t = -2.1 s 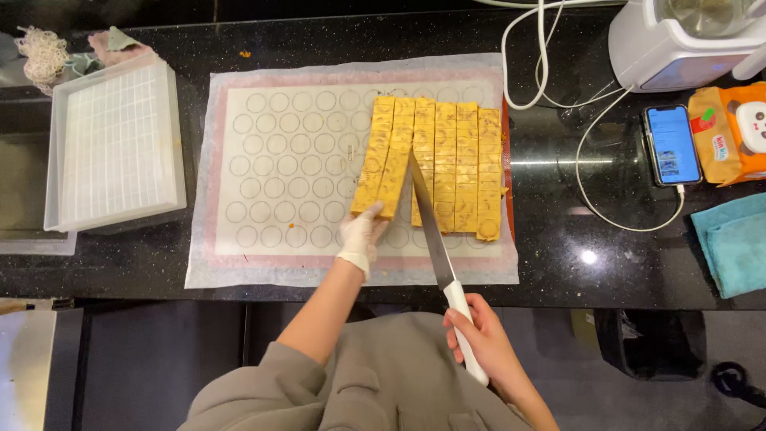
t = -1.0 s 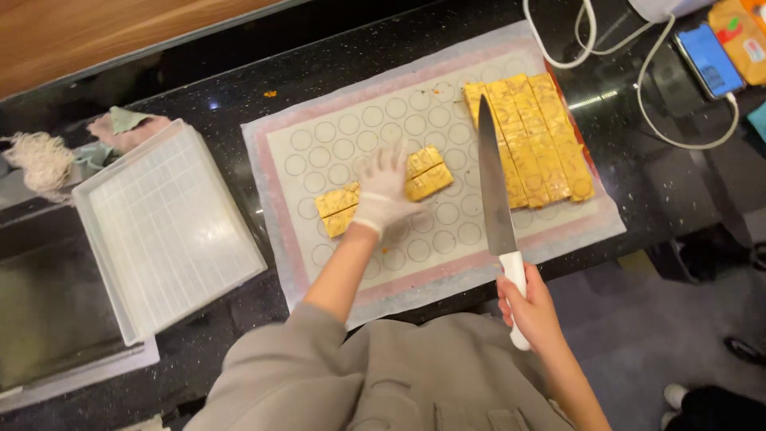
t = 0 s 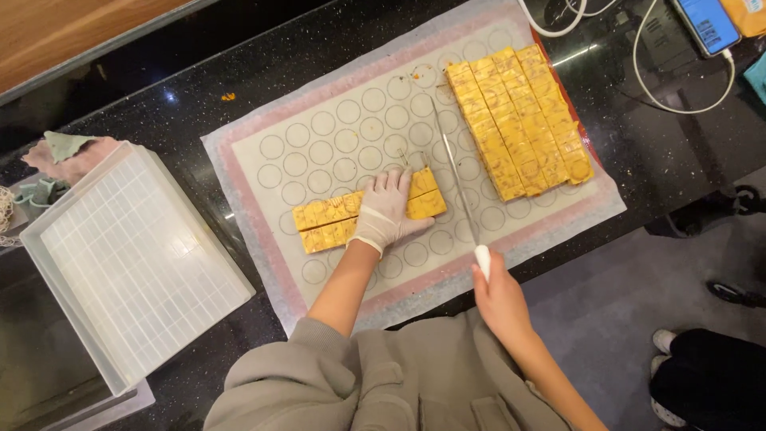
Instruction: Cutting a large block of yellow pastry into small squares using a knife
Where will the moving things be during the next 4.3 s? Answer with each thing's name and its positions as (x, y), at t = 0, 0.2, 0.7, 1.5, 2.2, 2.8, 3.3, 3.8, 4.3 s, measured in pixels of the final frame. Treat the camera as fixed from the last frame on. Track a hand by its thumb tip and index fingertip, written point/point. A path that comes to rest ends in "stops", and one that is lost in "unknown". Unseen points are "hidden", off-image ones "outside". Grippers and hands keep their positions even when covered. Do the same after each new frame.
white-handled knife: (464, 204) (452, 213) (445, 215) (443, 216) (442, 218) (443, 218) (441, 218) (442, 216) (438, 210)
left hand: (432, 226)/(409, 169) (432, 227)/(408, 170) (432, 226)/(409, 170) (371, 247)/(342, 189) (450, 150)/(447, 106) (432, 148)/(439, 132) (428, 150)/(436, 131) (433, 146)/(432, 108) (432, 223)/(411, 170)
right hand: (473, 270)/(484, 255) (470, 272)/(477, 258) (461, 268)/(466, 256) (458, 270)/(464, 262) (457, 271)/(467, 274) (454, 268)/(462, 267) (453, 265)/(464, 265) (456, 258)/(461, 262) (459, 255)/(459, 270)

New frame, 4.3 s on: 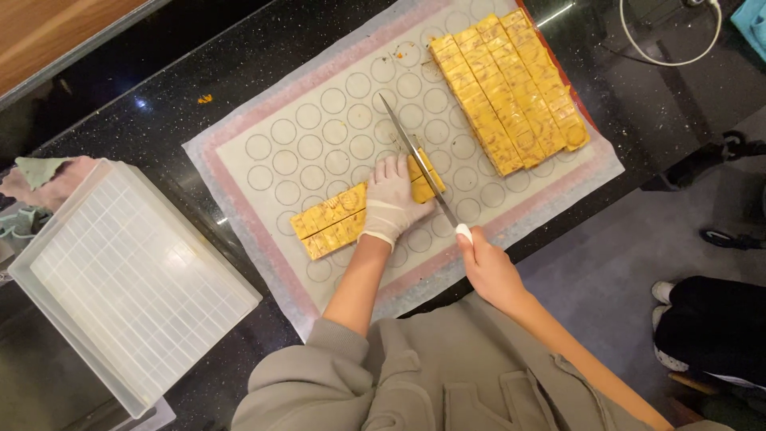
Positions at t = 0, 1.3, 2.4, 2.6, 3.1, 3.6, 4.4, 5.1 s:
white-handled knife: (437, 194) (423, 174) (425, 172) (441, 175) (438, 186) (438, 185) (421, 186) (414, 178)
left hand: (431, 207)/(403, 155) (430, 210)/(400, 155) (412, 221)/(382, 166) (412, 219)/(383, 167) (415, 217)/(384, 166) (415, 220)/(385, 163) (423, 211)/(393, 162) (417, 213)/(387, 162)
right hand: (463, 237)/(465, 252) (446, 217)/(454, 225) (447, 219)/(454, 222) (464, 221)/(471, 233) (463, 234)/(468, 241) (470, 236)/(472, 246) (455, 240)/(463, 249) (445, 231)/(454, 238)

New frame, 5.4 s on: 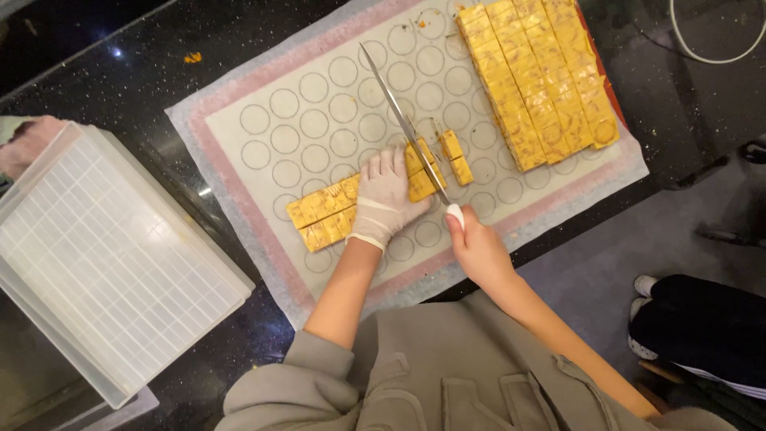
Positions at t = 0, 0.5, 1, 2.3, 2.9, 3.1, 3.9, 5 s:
white-handled knife: (421, 152) (441, 189) (439, 191) (430, 170) (440, 187) (460, 188) (439, 191) (423, 184)
pair of small yellow pastry pieces with orange edge: (456, 158) (456, 158) (456, 158) (456, 158) (456, 158) (472, 149) (479, 148) (479, 148)
pair of small yellow pastry pieces: hidden (434, 162) (434, 162) (434, 162) (434, 162) (455, 151) stops
left hand: (427, 205)/(400, 145) (429, 201)/(398, 143) (428, 203)/(399, 144) (417, 210)/(389, 153) (417, 219)/(384, 151) (418, 216)/(384, 152) stops
right hand: (448, 219)/(455, 221) (467, 243)/(471, 252) (462, 244)/(469, 250) (447, 219)/(454, 226) (461, 242)/(465, 247) (478, 240)/(482, 251) (463, 246)/(469, 255) (452, 243)/(456, 252)

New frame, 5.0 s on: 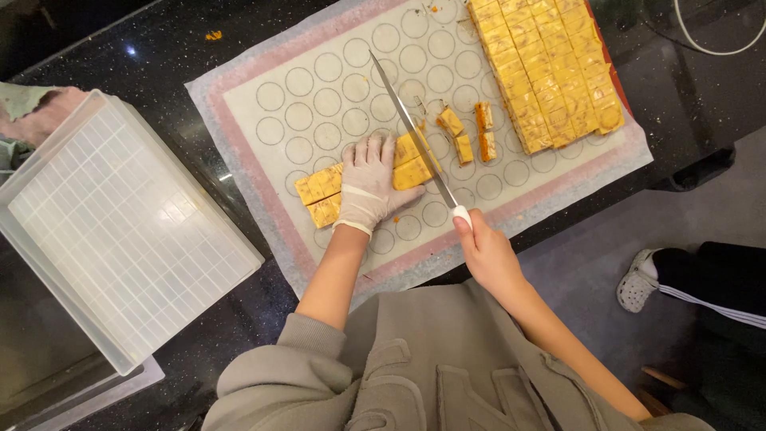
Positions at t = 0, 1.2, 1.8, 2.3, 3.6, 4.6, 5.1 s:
white-handled knife: (431, 163) (430, 163) (430, 168) (428, 169) (425, 169) (441, 205) (450, 211)
left hand: (423, 194)/(392, 134) (424, 141)/(384, 90) (415, 105)/(410, 69) (425, 190)/(395, 108) (422, 193)/(405, 123) (417, 198)/(392, 126) (407, 209)/(375, 149)
right hand: (458, 220)/(461, 231) (451, 220)/(458, 233) (450, 219)/(459, 232) (446, 219)/(453, 230) (438, 217)/(446, 226) (456, 252)/(464, 263) (469, 256)/(473, 266)

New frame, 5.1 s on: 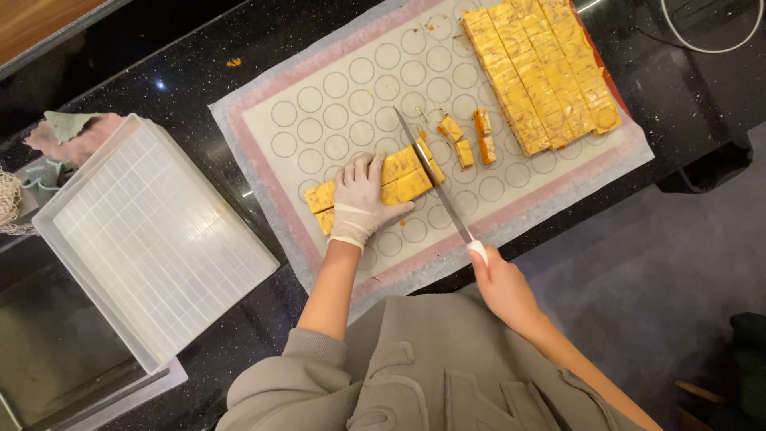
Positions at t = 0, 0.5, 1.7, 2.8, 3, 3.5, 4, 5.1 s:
white-handled knife: (452, 211) (461, 195) (430, 194) (435, 204) (434, 205) (428, 197) (429, 202) (405, 159)
pair of small yellow pastry pieces: (432, 160) (450, 144) stops
left hand: (412, 212)/(380, 156) (413, 211)/(380, 154) (412, 208)/(381, 152) (411, 137)/(410, 101) (410, 138)/(410, 102) (413, 133)/(410, 100) (414, 208)/(388, 150) (410, 203)/(385, 150)
right hand: (472, 252)/(477, 264) (481, 242)/(483, 254) (455, 246)/(466, 262) (451, 247)/(459, 257) (451, 249)/(461, 260) (445, 241)/(456, 256) (451, 245)/(455, 255) (424, 204)/(433, 211)

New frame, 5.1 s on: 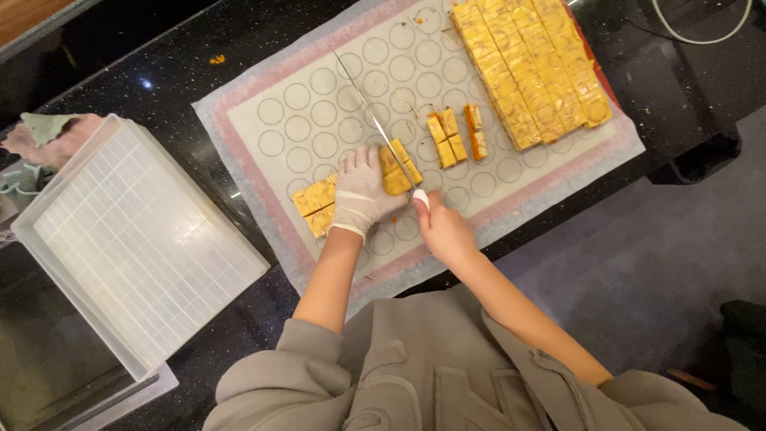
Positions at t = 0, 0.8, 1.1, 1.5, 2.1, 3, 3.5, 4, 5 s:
white-handled knife: (395, 156) (420, 197) (413, 186) (394, 155) (399, 160) (432, 217) (416, 193) (421, 195) (408, 175)
right hand: (415, 201)/(426, 207) (439, 240)/(447, 249) (437, 233)/(443, 244) (417, 199)/(426, 209) (421, 209)/(430, 218) (452, 259)/(461, 266) (437, 231)/(444, 244) (442, 236)/(450, 245) (430, 217)/(440, 230)

